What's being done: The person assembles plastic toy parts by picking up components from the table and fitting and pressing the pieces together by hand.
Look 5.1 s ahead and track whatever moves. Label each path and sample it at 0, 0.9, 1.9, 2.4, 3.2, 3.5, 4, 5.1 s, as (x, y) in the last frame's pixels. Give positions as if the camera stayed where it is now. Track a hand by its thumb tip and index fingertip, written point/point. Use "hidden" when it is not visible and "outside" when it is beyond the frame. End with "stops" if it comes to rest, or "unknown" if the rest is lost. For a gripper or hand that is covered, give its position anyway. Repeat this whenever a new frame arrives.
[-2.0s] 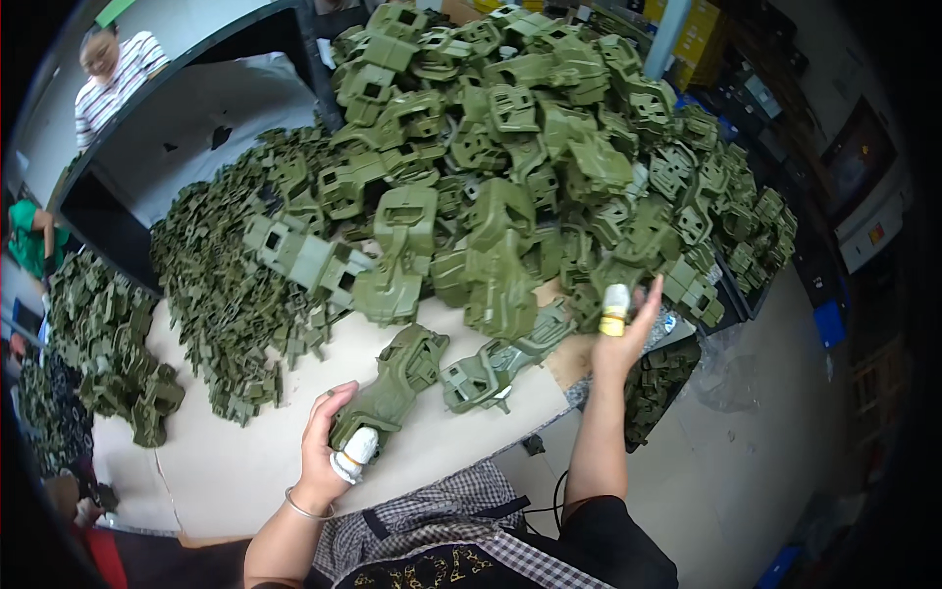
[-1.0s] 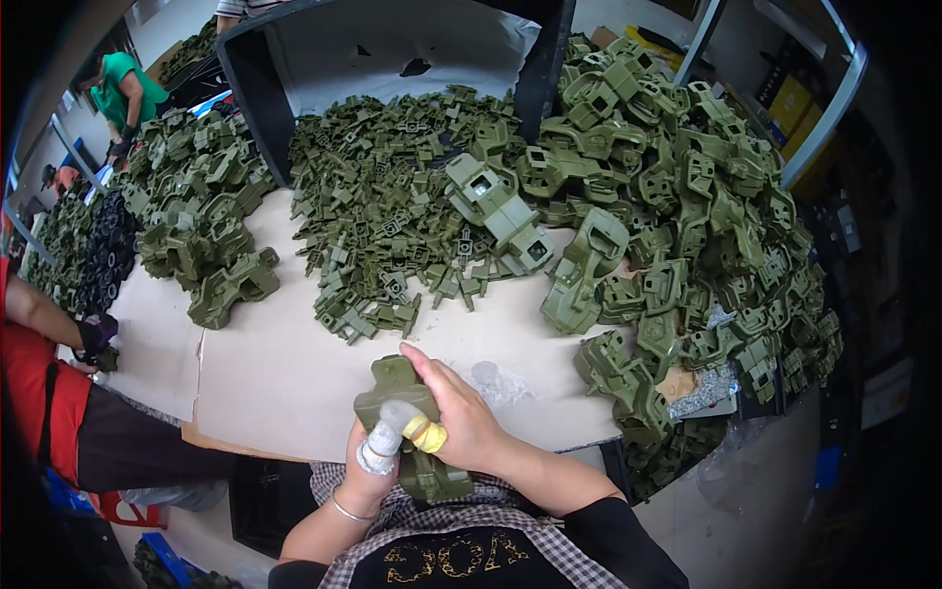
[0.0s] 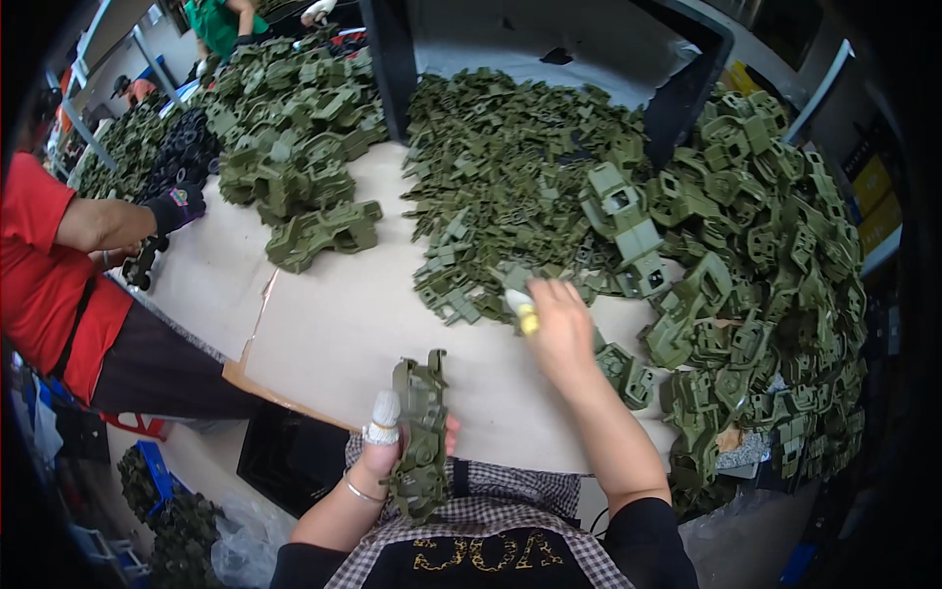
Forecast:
green toy car body half: (419, 434) (463, 481) (442, 396) (411, 363) (411, 360) (451, 356) (543, 443) (418, 401)
green toy car body half: (615, 368) (615, 368) (615, 368) (615, 368) (615, 368) (615, 368) (615, 368) (568, 367)
small green axle piece: (518, 280) (492, 461) (456, 364) (437, 312) (437, 307) hidden hidden (415, 358)
small green axle piece: hidden hidden hidden hidden (492, 418) (467, 420) hidden (463, 443)
left hand: (375, 392)/(445, 398) (466, 507)/(469, 433) (409, 443)/(429, 422) (375, 405)/(421, 398) (381, 401)/(429, 388) (412, 417)/(442, 387) (515, 491)/(500, 428) (383, 401)/(419, 363)
right hand: (530, 307)/(531, 292) (497, 471)/(499, 459) (492, 393)/(494, 374) (539, 350)/(548, 324) (527, 422)/(526, 395) (498, 449)/(478, 427) (492, 459)/(487, 454) (569, 422)/(598, 395)

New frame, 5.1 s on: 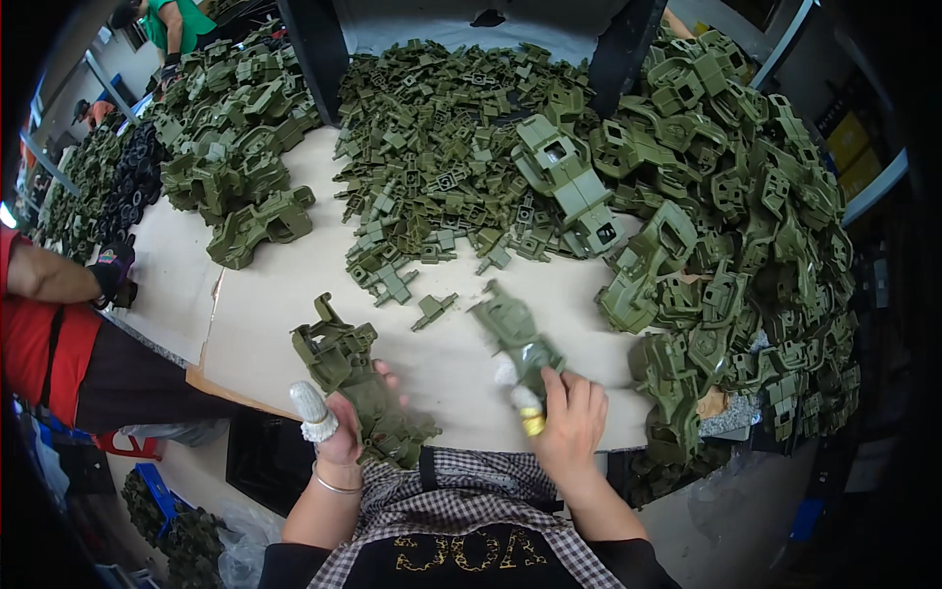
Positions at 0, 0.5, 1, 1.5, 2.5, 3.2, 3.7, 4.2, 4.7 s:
green toy car body half: (361, 386) (366, 387) (378, 394) (389, 376) (390, 360) (393, 370) (416, 371) (447, 378) (433, 367)
green toy car body half: (520, 339) (419, 366) (396, 376) (407, 369) (402, 355) (394, 351) (437, 358) (465, 360) (425, 346)
left hand: (321, 389)/(361, 347) (337, 389)/(384, 338) (378, 388)/(398, 356) (387, 372)/(403, 345) (399, 354)/(396, 331) (401, 413)/(410, 381) (445, 387)/(449, 337) (452, 377)/(457, 342) (386, 375)/(388, 327)
right hand: (528, 398)/(557, 367) (446, 424)/(488, 352) (420, 459)/(450, 379) (427, 442)/(451, 359) (422, 427)/(454, 350) (452, 410)/(460, 339) (463, 403)/(471, 333) (469, 396)/(468, 335) (447, 387)/(456, 319)

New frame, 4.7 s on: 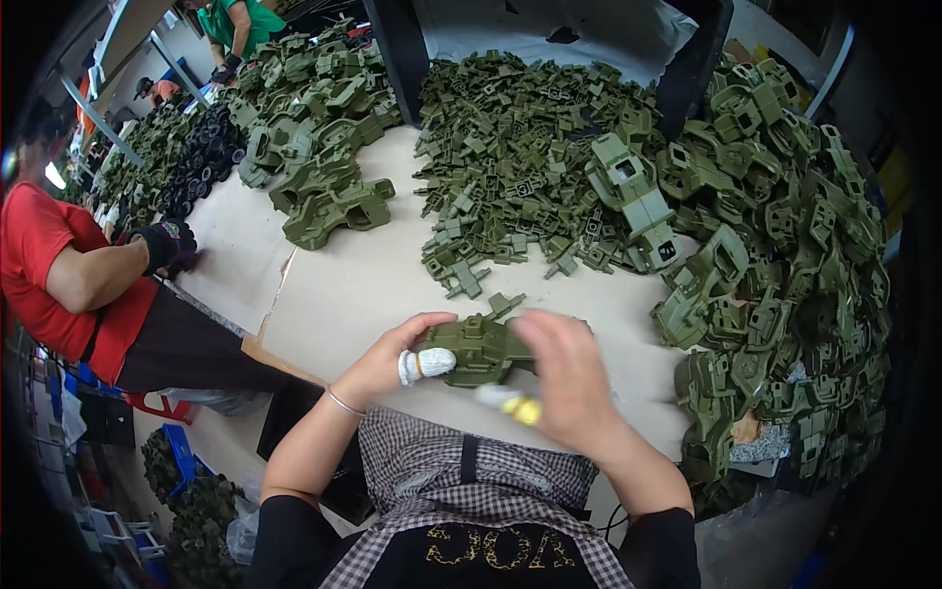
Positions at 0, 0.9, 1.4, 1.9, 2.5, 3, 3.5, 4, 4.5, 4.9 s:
green toy car body half: (493, 361) (455, 302) hidden hidden hidden hidden hidden hidden hidden hidden
green toy car body half: (493, 337) (454, 281) hidden hidden hidden hidden hidden hidden hidden hidden
green toy car body half: (627, 205) (627, 205) (582, 229) (489, 399) (416, 414) (425, 408) (457, 452) (497, 472) (467, 439) (465, 430)
green toy car body half: (646, 196) (646, 196) (605, 222) (520, 396) (607, 335) stops
small green axle piece: (503, 305) (503, 305) (503, 305) (503, 305) (503, 305) (489, 344) (489, 429) hidden hidden hidden
left hand: (448, 363)/(455, 319) (387, 314)/(384, 279) (394, 288)/(389, 241) (502, 403)/(496, 351) (363, 357)/(415, 351) (385, 374)/(455, 396) (450, 446)/(472, 406) (491, 486)/(505, 456) (466, 456)/(475, 443) (458, 447)/(465, 431)
right hand: (507, 378)/(526, 314) (531, 333)/(551, 260) (616, 273)/(619, 239) (506, 400)/(531, 334) (577, 322)/(598, 275) (520, 375)/(512, 350) (506, 444)/(502, 422) (518, 454)/(507, 439) (493, 429)/(490, 415) (480, 422)/(476, 403)

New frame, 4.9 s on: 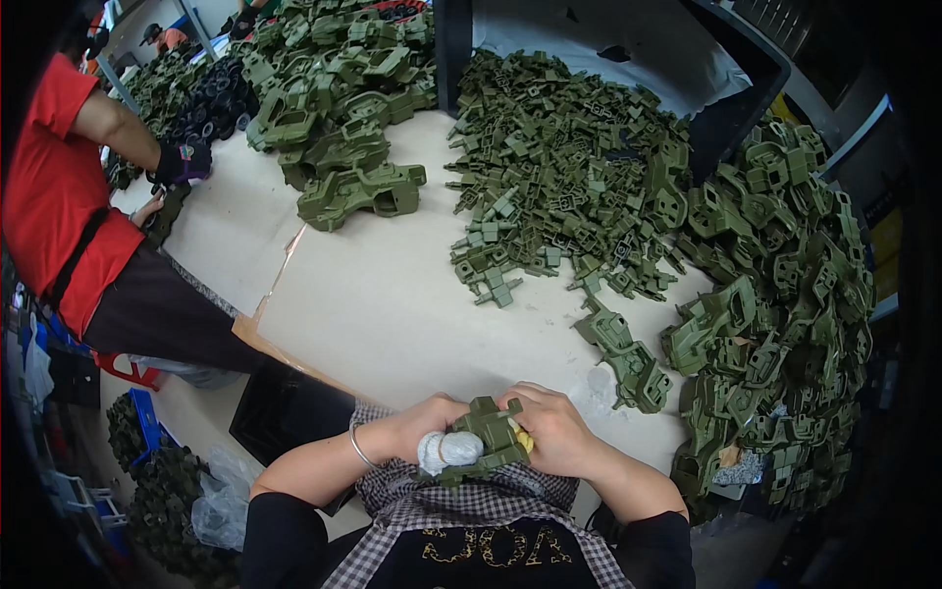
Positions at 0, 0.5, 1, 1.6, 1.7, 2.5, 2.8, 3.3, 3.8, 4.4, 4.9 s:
green toy car body half: (483, 440) (481, 435) (509, 491) (489, 409) (473, 399) (436, 347) (518, 382) (574, 445) (469, 393) (454, 380) (465, 401)
green toy car body half: (624, 358) (624, 358) (624, 358) (624, 358) (624, 358) (624, 358) (624, 358) (624, 358) (624, 358) (566, 381) (477, 381)
small green axle piece: hidden hidden hidden hidden hidden (472, 298) (585, 336) (541, 341) (500, 344) (455, 336) hidden
small green axle piece: hidden hidden hidden hidden hidden (453, 423) (501, 436) hidden hidden (495, 424) hidden
left hand: (475, 457)/(480, 440) (490, 459)/(495, 440) (496, 515)/(478, 484) (469, 438)/(491, 399) (441, 432)/(464, 396) (393, 387)/(442, 377) (478, 452)/(457, 385) (527, 494)/(511, 425) (409, 413)/(474, 372) (408, 379)/(458, 353) (451, 405)/(469, 354)
right hand: (502, 434)/(501, 416) (504, 438)/(505, 409) (526, 477)/(522, 457) (529, 410)/(533, 390) (528, 392)/(526, 363) (496, 447)/(476, 424) (495, 452)/(486, 427) (479, 464)/(470, 436) (507, 463)/(506, 428) (559, 436)/(604, 388) (483, 462)/(534, 390)

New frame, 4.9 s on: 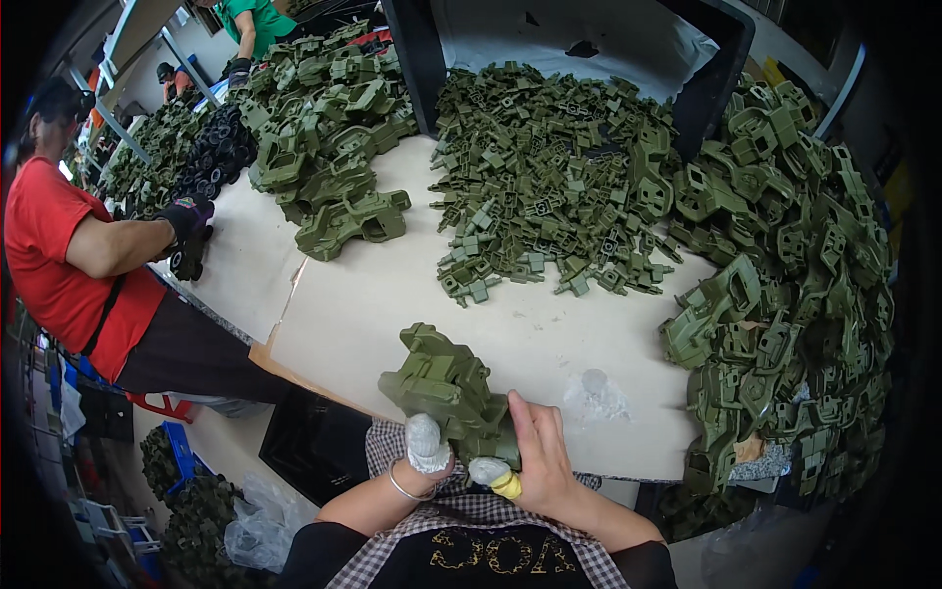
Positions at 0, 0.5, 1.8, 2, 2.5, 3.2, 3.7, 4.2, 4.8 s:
green toy car body half: (439, 403) (452, 372) (497, 391) (502, 393) (481, 386) (489, 396) (328, 203) hidden hidden
green toy car body half: (464, 387) (478, 366) (513, 375) (519, 377) (484, 362) (491, 375) (347, 212) hidden hidden
green toy car body half: (704, 305) (704, 305) (704, 305) (704, 305) (704, 305) (704, 305) (704, 305) (566, 317) (520, 418)
green toy car body half: (720, 318) (720, 318) (720, 318) (720, 318) (720, 318) (720, 318) (720, 318) (591, 325) (550, 419)
left hand: (432, 410)/(459, 362) (469, 372)/(471, 345) (503, 395)/(513, 356) (503, 393)/(512, 365) (429, 397)/(438, 347) (442, 397)/(443, 360) (295, 281)/(295, 252) (490, 330)/(505, 300) (525, 443)/(518, 382)
right hand: (473, 466)/(516, 393) (487, 432)/(522, 368) (521, 415)/(521, 359) (523, 412)/(525, 359) (528, 407)/(547, 343) (469, 392)/(467, 346) (609, 364)/(659, 316) (553, 417)/(567, 375) (527, 419)/(563, 353)

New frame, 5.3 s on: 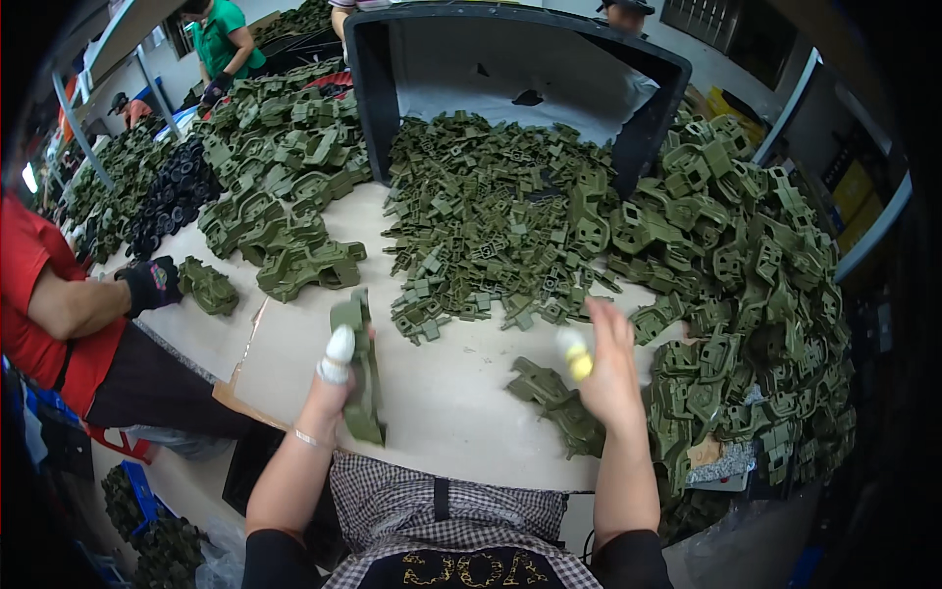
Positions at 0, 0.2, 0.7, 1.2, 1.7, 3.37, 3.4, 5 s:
green toy car body half: (359, 368) (389, 285) (408, 281) (409, 448) (450, 462) (506, 450) (503, 448) (514, 447)
small green axle piece: hidden hidden hidden (589, 364) (491, 445) hidden hidden hidden
left hand: (342, 326)/(365, 318) (382, 244)/(401, 255) (403, 254)/(420, 247) (376, 407)/(429, 408) (427, 448)/(473, 451) (462, 489)/(479, 456) (452, 483)/(470, 454) (473, 483)/(450, 432)
right hand: (581, 349)/(597, 299) (606, 300)/(612, 272) (565, 331)/(568, 301) (599, 377)/(598, 354) (514, 461)/(488, 434) (533, 448)/(541, 420) (547, 438)/(554, 405) (451, 476)/(452, 458)

